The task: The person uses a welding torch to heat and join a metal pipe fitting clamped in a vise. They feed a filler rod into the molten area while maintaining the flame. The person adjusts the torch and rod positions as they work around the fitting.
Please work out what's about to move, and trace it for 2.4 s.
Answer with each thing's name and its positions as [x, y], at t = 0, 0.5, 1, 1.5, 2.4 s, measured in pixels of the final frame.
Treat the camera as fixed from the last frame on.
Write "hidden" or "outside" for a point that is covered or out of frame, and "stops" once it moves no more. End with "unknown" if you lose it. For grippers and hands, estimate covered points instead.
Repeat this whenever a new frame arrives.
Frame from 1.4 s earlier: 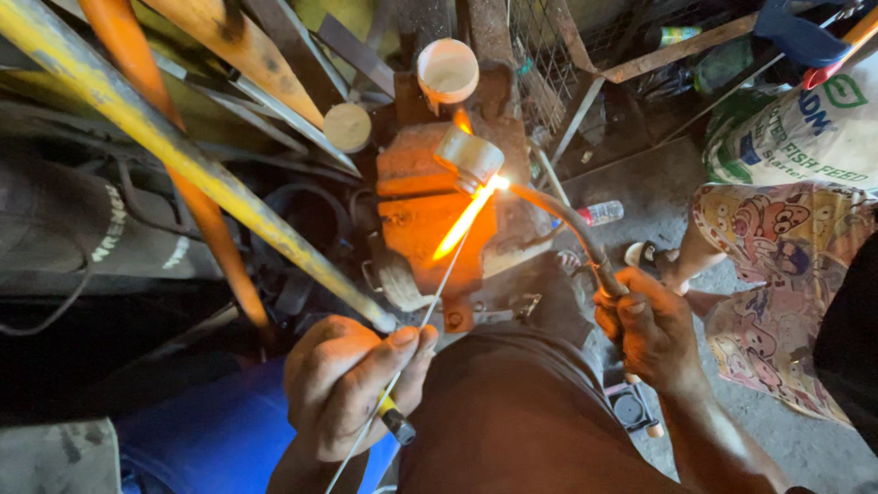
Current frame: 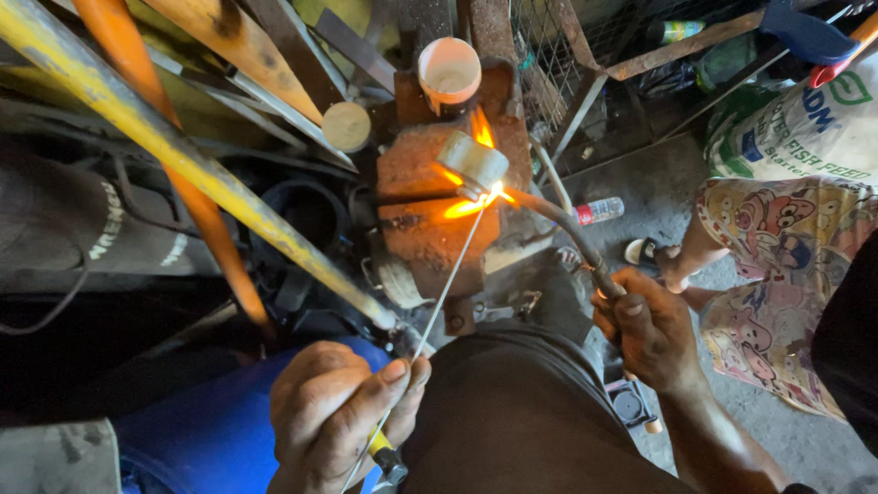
yellow and black lighter: [386, 456] [398, 434] [387, 453] [397, 452] [401, 438]

